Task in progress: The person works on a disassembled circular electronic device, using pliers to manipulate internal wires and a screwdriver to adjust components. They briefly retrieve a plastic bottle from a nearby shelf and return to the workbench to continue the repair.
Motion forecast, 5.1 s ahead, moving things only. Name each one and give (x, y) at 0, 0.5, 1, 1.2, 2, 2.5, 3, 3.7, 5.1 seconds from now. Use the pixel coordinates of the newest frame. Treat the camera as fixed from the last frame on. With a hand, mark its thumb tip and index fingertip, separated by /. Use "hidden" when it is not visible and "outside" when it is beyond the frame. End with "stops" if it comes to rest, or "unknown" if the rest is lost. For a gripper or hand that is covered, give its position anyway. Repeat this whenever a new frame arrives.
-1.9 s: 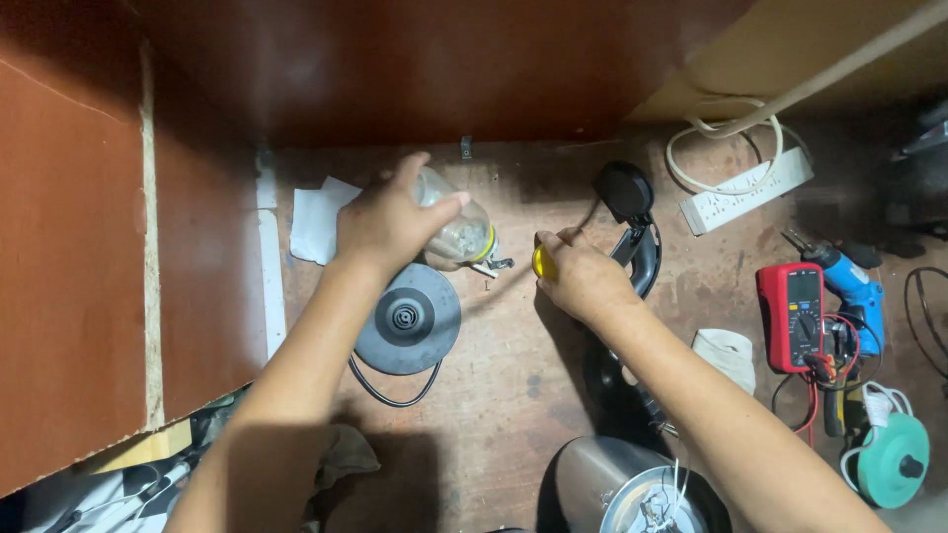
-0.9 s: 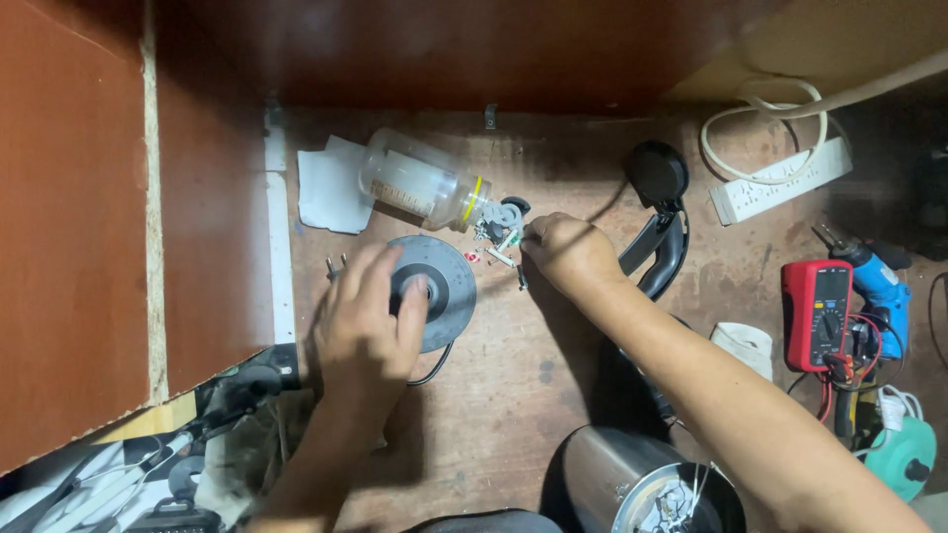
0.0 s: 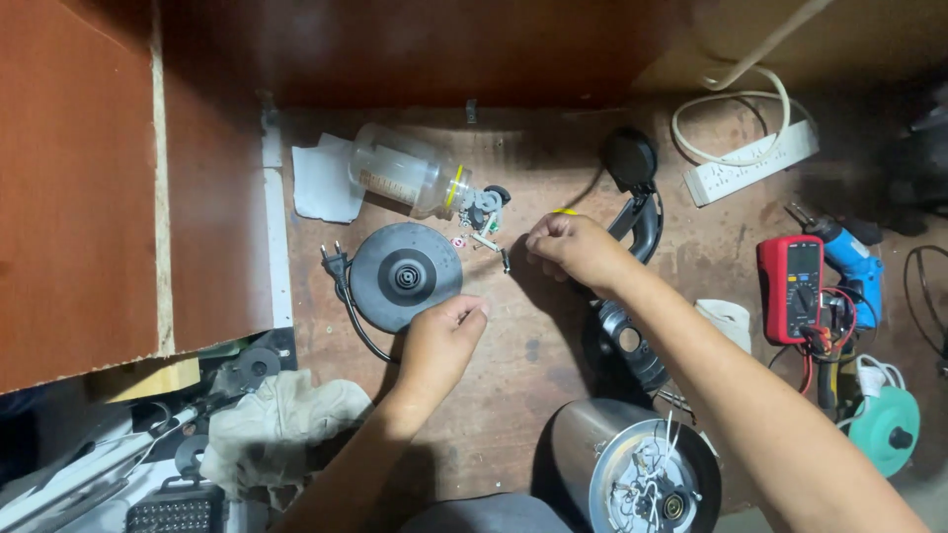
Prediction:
steel kettle body with exposed wiring: (641, 471) (641, 471) (641, 471) (641, 471) (635, 483) (631, 472) (636, 478) (653, 497) (603, 413)
left hand: (481, 313)/(490, 310) (470, 376)/(485, 372) (527, 509)/(535, 507) outside outside (652, 527)/(663, 507) (652, 530)/(662, 526) outside/(671, 529) outside
right hand: (526, 246)/(525, 251) (542, 247)/(543, 252) outside outside outside (668, 510)/(669, 505) (664, 510)/(667, 508) (685, 532)/(677, 503) unknown

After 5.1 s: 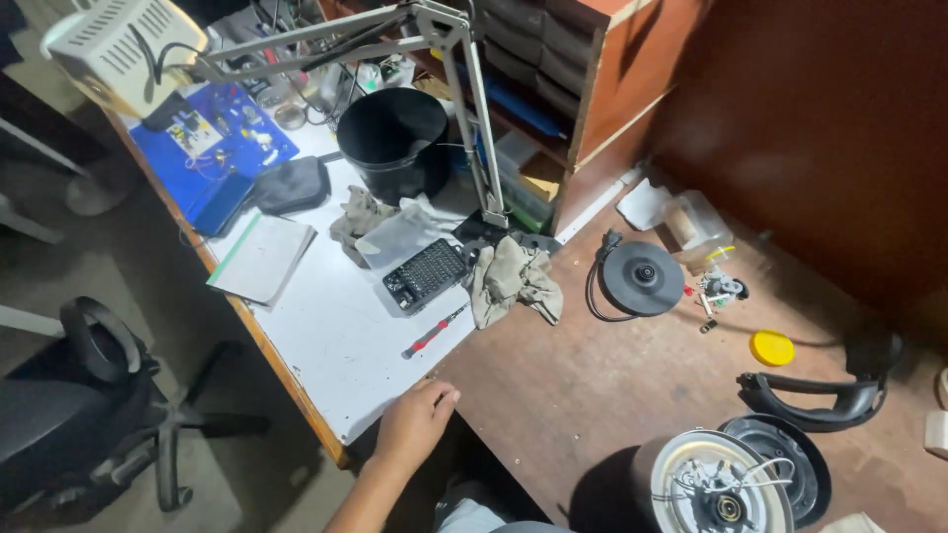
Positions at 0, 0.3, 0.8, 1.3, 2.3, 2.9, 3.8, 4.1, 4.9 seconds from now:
red and grey screwdriver: (432, 333) (457, 311) (471, 357) (451, 318) (483, 328) (520, 383) outside outside outside
left hand: (455, 393)/(453, 394) (457, 326)/(449, 323) (463, 338)/(464, 343) (384, 287)/(394, 294) (416, 300)/(418, 305) (462, 324)/(468, 316) (641, 522)/(647, 521) outside (700, 530)/(717, 528)

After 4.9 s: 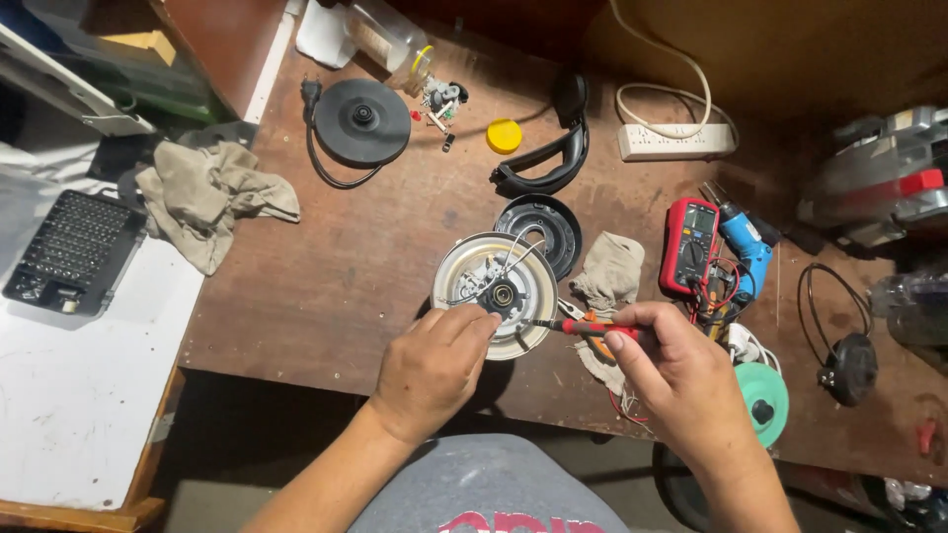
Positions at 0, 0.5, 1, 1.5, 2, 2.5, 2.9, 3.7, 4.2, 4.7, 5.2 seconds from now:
red and grey screwdriver: (587, 327) (538, 315) (527, 314) (528, 313) (530, 306) stops
left hand: (484, 328)/(495, 317) (488, 322)/(500, 301) stops
right hand: (617, 341)/(618, 326) (565, 332)/(563, 317) (543, 323)/(527, 282) (536, 314)/(538, 272) (544, 309)/(528, 272) (532, 308)/(548, 282) (544, 319)/(539, 266) (540, 311)/(553, 287) (542, 312)/(552, 280) (557, 313)/(550, 279) (540, 310)/(561, 293)

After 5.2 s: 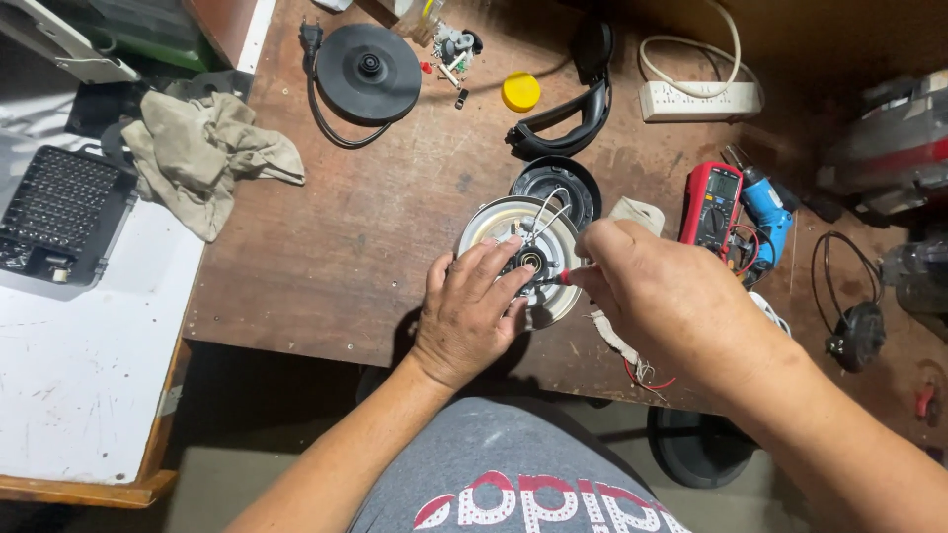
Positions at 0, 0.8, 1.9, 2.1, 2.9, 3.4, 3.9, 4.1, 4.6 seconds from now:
steel kettle body with exposed wiring: (520, 261) (512, 256) (505, 299) (504, 302) (509, 302) (511, 292) (511, 295) (510, 295) (494, 290)
red and grey screwdriver: (566, 277) (563, 272) (574, 282) (559, 279) (539, 266) (514, 257) (510, 258) (508, 257) (566, 257)
left hand: (515, 295)/(529, 268) (519, 297)/(526, 266) (484, 285)/(500, 238) (476, 283)/(497, 252) (473, 269)/(493, 255) (473, 259)/(491, 249) (478, 260)/(502, 242) (476, 268)/(504, 233) (473, 258)/(494, 223)
right hand: (574, 281)/(597, 263) (583, 274)/(600, 271) (555, 290)/(577, 271) (546, 289)/(568, 277) (523, 287)/(552, 266) (505, 285)/(540, 252) (504, 288)/(538, 258) (504, 284)/(533, 257) (564, 285)/(579, 272)

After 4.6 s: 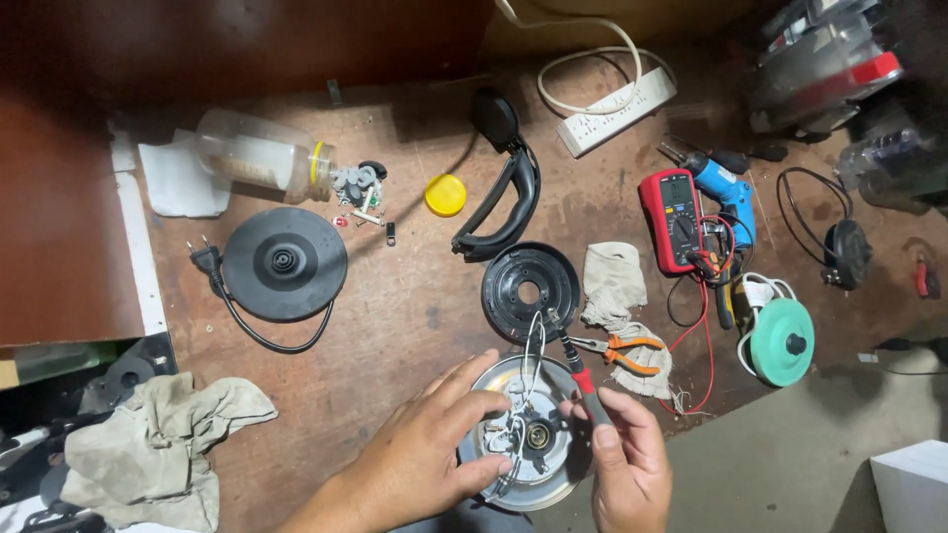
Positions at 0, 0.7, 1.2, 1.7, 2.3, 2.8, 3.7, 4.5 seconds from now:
clear plastic jar with yellow neck ring: (264, 157) (264, 157) (264, 157) (264, 157) (264, 157) (264, 157) (269, 136) (271, 133)
steel kettle body with exposed wiring: (526, 432) (517, 441) (503, 443) (522, 425) stops
red and grey screwdriver: (585, 386) (548, 394) (556, 390) (594, 375) (595, 368) (596, 371) (598, 366) (591, 363)
left hand: (507, 467)/(507, 407) (518, 454)/(510, 420) (476, 420)/(477, 388) (379, 258)/(383, 249) (347, 200)/(367, 170) (338, 217)/(355, 206) (344, 194)/(347, 195) (330, 183)/(340, 196)
right hand: (601, 428)/(604, 392) (560, 427)/(561, 395) (567, 424)/(569, 395) (608, 411)/(612, 385) (612, 402)/(614, 381) (608, 400)/(611, 383) (609, 394)/(613, 376) (604, 395)/(609, 374)

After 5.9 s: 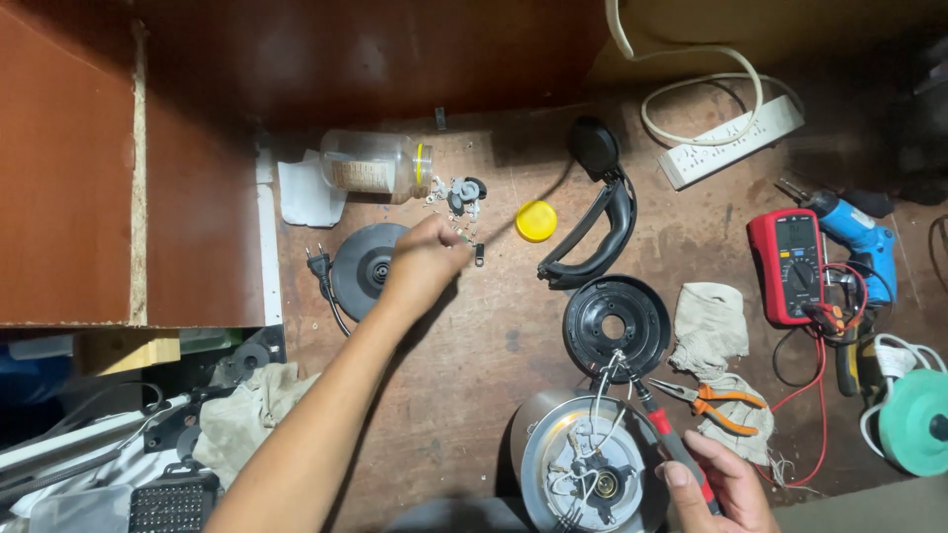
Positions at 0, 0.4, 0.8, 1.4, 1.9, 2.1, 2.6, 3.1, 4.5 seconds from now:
red and grey screwdriver: (667, 432) (637, 463) (689, 477) (688, 507) (675, 473) (665, 461) (645, 457) (639, 462) (719, 510)
left hand: (461, 259)/(458, 257) (545, 389)/(550, 372) (560, 438)/(556, 438) (574, 432)/(577, 443) (555, 441)/(559, 439) (559, 447)/(566, 442) (545, 446)/(547, 442) (541, 438)/(552, 427) (568, 461)/(575, 423)
right hand: (671, 466)/(689, 435) (653, 494)/(658, 469) (699, 507)/(708, 480) outside/(719, 522) (689, 505)/(697, 485) (675, 489)/(683, 471) (652, 484)/(657, 465) (648, 488)/(653, 470) outside/(747, 506)

